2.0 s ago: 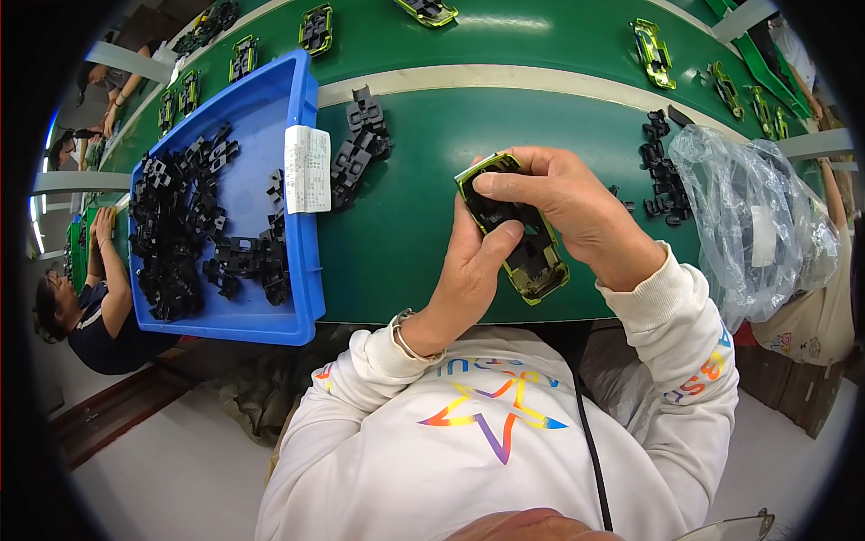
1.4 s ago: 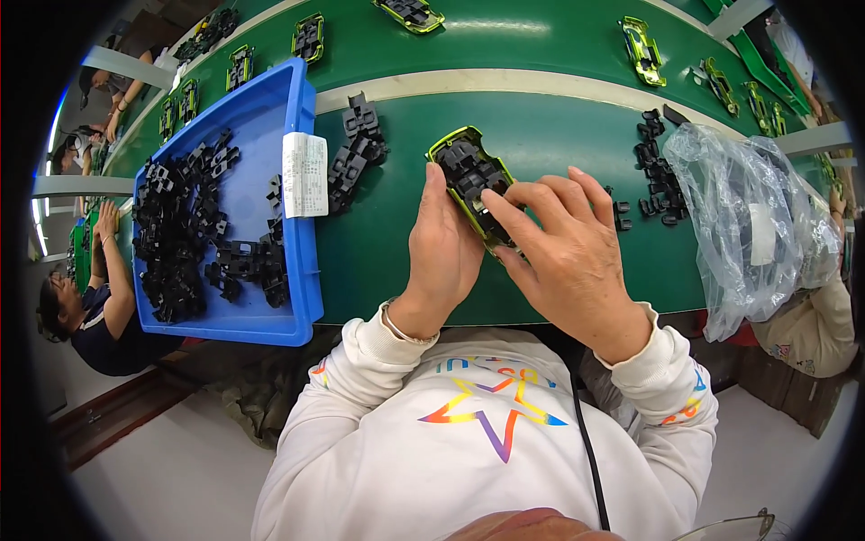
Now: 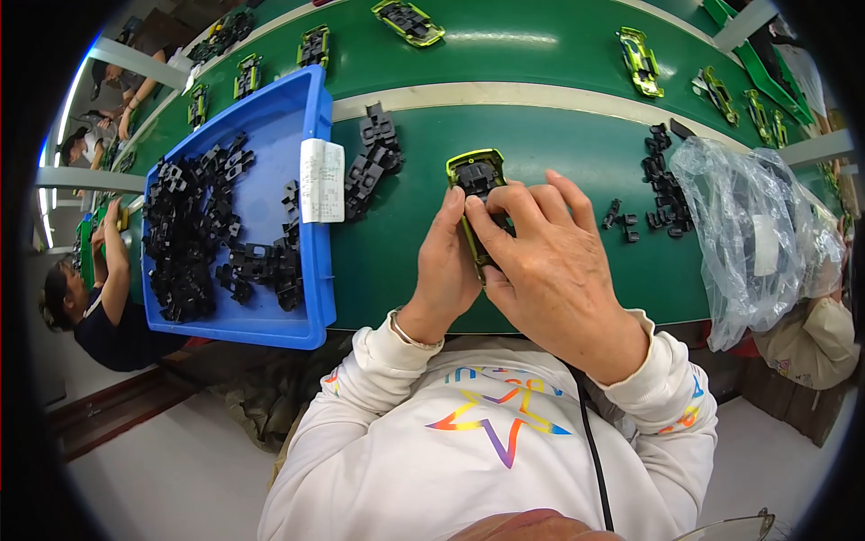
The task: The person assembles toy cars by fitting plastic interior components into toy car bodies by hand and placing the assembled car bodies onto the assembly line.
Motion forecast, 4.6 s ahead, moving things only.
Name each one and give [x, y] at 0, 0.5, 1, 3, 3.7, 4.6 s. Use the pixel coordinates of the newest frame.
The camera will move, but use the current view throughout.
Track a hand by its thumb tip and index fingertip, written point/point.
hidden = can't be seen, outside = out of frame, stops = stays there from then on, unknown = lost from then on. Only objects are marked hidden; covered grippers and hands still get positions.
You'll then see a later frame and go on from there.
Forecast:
lime green toy car body: [482, 210] [477, 208] [491, 205] [507, 13] [453, 13] [453, 13]
small black plastic dashboard piece: [629, 227] [625, 221] [570, 215] hidden hidden hidden
left hand: [451, 190]/[483, 168] [464, 190]/[475, 158] [454, 184]/[482, 150] [483, 177]/[467, 133] [167, 296]/[164, 256] [199, 183]/[181, 179]
right hand: [509, 251]/[480, 204] [638, 232]/[640, 212] [595, 214]/[578, 197] [518, 12]/[527, 17] [228, 151]/[246, 125] [186, 157]/[193, 173]

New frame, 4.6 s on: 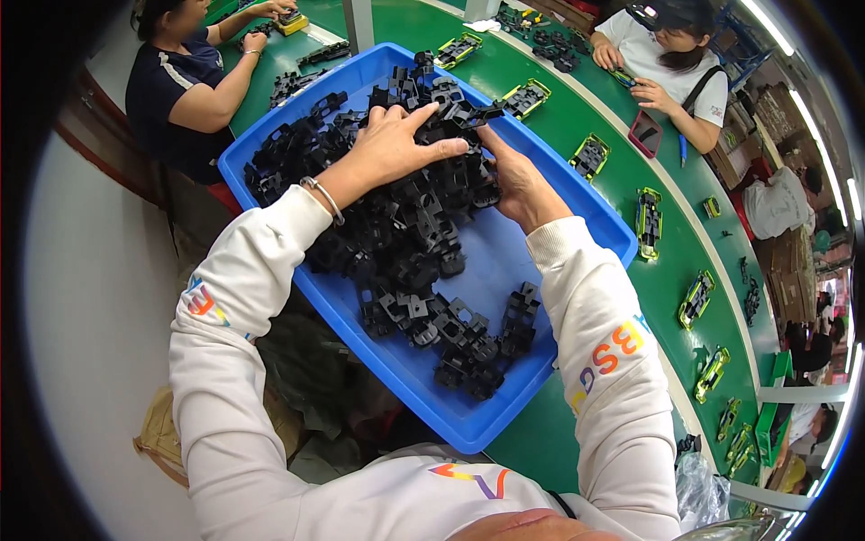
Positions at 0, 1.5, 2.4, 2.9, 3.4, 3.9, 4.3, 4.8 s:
lime green toy car body: [711, 373] [711, 373] [711, 373] [705, 349] [651, 429] [629, 434] [644, 441] [644, 440]
bunch of black plastic interiors: [439, 162] [652, 452] stops
black plastic car interior: hidden hidden [682, 355] [667, 396] stops
left hand: [463, 156]/[430, 107] [634, 427]/[667, 381] [633, 410]/[652, 381] [636, 423]/[656, 400] [653, 388]/[660, 387] [629, 392]/[638, 402] [649, 402]/[652, 406] [641, 396]/[652, 402]
right hand: [484, 120]/[458, 131] [648, 426]/[653, 392] [665, 360]/[682, 332] [688, 354]/[715, 349] [666, 470]/[695, 443] [651, 479]/[656, 465] [670, 440]/[666, 436] [659, 470]/[680, 457]

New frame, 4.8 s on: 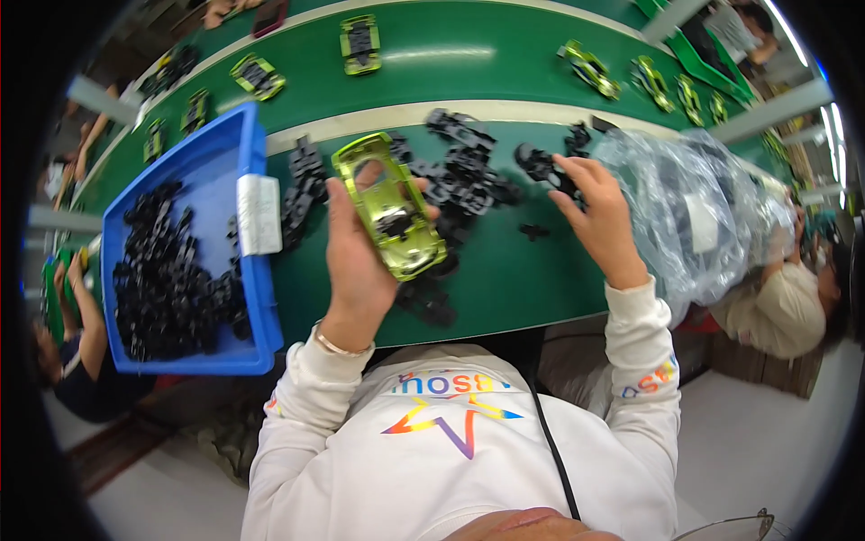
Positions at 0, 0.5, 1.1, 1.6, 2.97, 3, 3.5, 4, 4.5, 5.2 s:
lime green toy car body: [389, 206] [378, 208] [374, 210] [375, 215] [355, 212] [355, 212] [365, 218] [367, 208] stops
black plastic car interior: [546, 169] [370, 210] [362, 199] [368, 200] [340, 199] [341, 198] [353, 202] [356, 192] stops
left hand: [327, 183]/[386, 162] [328, 203]/[389, 168] [321, 202]/[386, 175] [326, 204]/[386, 181] [309, 208]/[368, 183] [309, 207]/[367, 182] [351, 201]/[371, 183] [357, 196]/[371, 178] [331, 202]/[367, 177] [335, 211]/[367, 184]
right hand: [557, 195]/[562, 159] [404, 248]/[414, 199] [413, 253]/[386, 203] [416, 253]/[389, 207] [396, 248]/[376, 203] [396, 248]/[376, 202] [399, 239]/[379, 198] [411, 241]/[383, 194] [402, 241]/[380, 198] [409, 254]/[377, 210]

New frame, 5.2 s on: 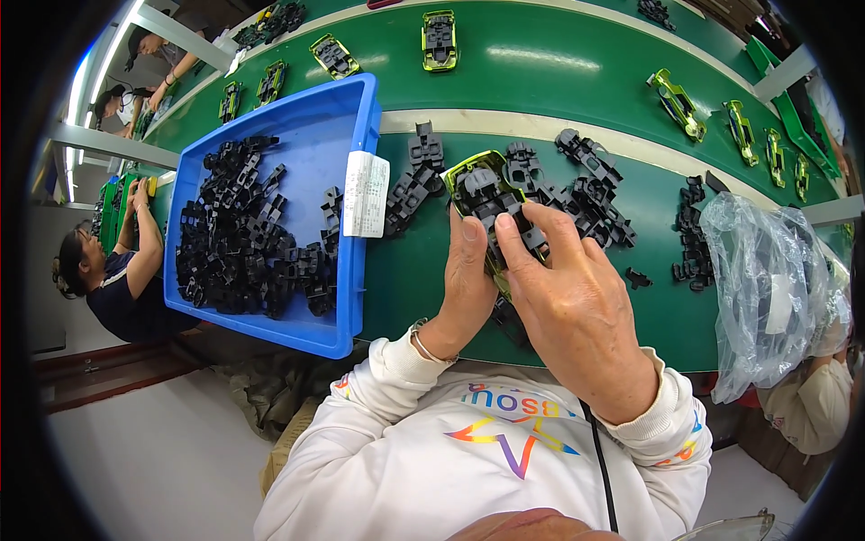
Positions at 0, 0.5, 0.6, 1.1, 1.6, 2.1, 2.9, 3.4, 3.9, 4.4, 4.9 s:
lime green toy car body: [492, 220] [491, 223] [494, 223] [502, 239] [513, 223] [539, 235] [528, 238] [541, 250] [530, 238] [530, 243] [531, 248]
black plastic car interior: [492, 207] [491, 209] [494, 209] [499, 217] [512, 212] [538, 222] [524, 220] [539, 236] [526, 223] [526, 226] [529, 230]
small black plastic dashboard piece: hidden hidden hidden hidden hidden [665, 249] [547, 252] [557, 263] [541, 247] [541, 255] [540, 265]
left hand: [459, 217]/[492, 193] [440, 223]/[522, 198] [448, 219]/[513, 194] [487, 223]/[525, 209] [510, 197]/[515, 168] [538, 209]/[550, 186] [532, 236]/[523, 181] [542, 260]/[536, 183] [538, 250]/[527, 181] [544, 264]/[531, 189] [532, 257]/[529, 199]
right hand: [528, 280]/[509, 229] [527, 283]/[513, 232] [530, 283]/[516, 232] [542, 285]/[521, 245] [669, 297]/[674, 277] [669, 260]/[672, 250] [551, 265]/[546, 235] [576, 271]/[571, 248] [562, 249]/[566, 233] [562, 254]/[563, 240] [555, 254]/[564, 224]

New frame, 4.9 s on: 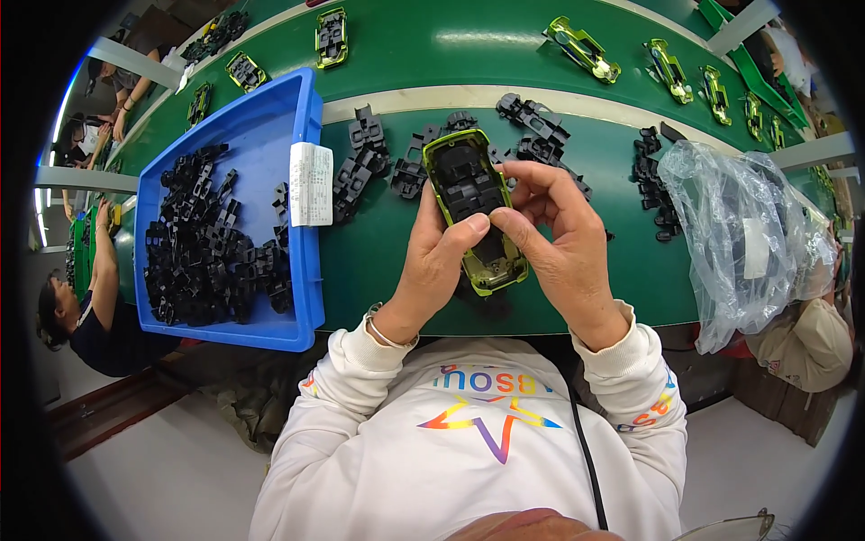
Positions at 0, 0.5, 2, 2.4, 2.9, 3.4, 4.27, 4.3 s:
lime green toy car body: [474, 211] [478, 217] [400, 31] [374, 30] stops
lime green toy car body: [582, 49] [582, 49] [554, 40] [540, 17] [420, 143] [406, 179] [403, 191] [405, 191]
black plastic car interior: [470, 193] [474, 201] [400, 28] [374, 29] stops
black plastic car interior: [532, 118] [532, 118] [532, 118] [532, 118] [534, 109] [492, 114] [409, 182] [410, 182]
left hand: [477, 219]/[469, 163] [482, 233]/[463, 155] [396, 24]/[385, 21] [489, 10]/[439, 12] [373, 116]/[410, 104] [346, 151]/[407, 122] [341, 173]/[403, 128] [341, 173]/[403, 129]
right hand: [500, 213]/[505, 182] [502, 221]/[501, 183] [558, 68]/[577, 42] [532, 44]/[548, 29] [543, 132]/[552, 98] [509, 161]/[514, 100] [436, 238]/[438, 178] [437, 239]/[438, 180]

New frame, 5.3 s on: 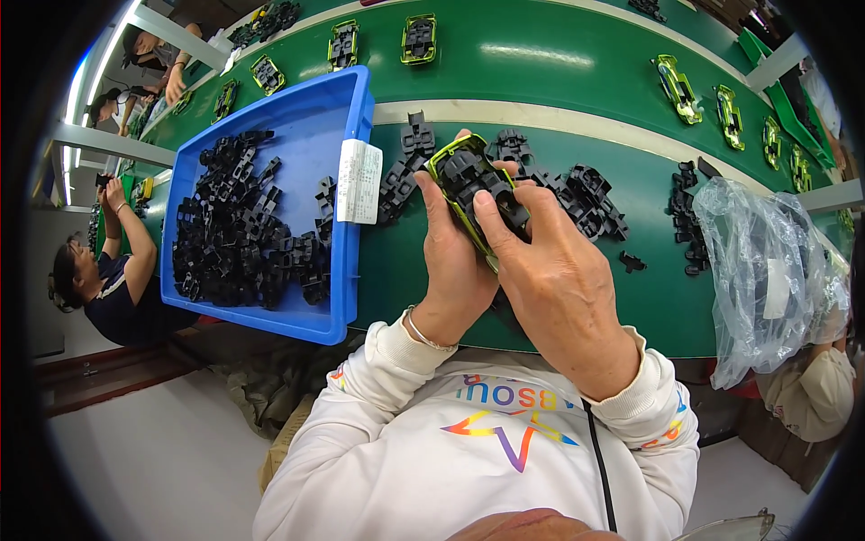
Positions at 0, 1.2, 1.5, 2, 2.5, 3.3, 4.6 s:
lime green toy car body: [478, 197] [527, 196] [523, 195] [508, 196] [510, 198] [537, 190] [470, 34]
lime green toy car body: [677, 89] [677, 89] [677, 89] [677, 89] [677, 89] [677, 89] [498, 104]
black plastic car interior: [480, 189] [524, 184] [519, 183] [505, 181] [505, 180] [535, 171] [470, 31]
small black plastic dashboard piece: hidden [678, 217] [580, 228] [532, 212] [520, 219] [541, 212] hidden
left hand: [409, 180]/[466, 138] [525, 167]/[533, 143] [494, 168]/[520, 145] [530, 218]/[482, 138] [515, 208]/[485, 132] [535, 195]/[536, 144] [454, 55]/[479, 69]
right hand: [515, 249]/[487, 198] [677, 235]/[686, 212] [610, 222]/[596, 204] [548, 190]/[544, 187] [534, 203]/[546, 179] [560, 197]/[560, 185] [596, 172]/[610, 114]

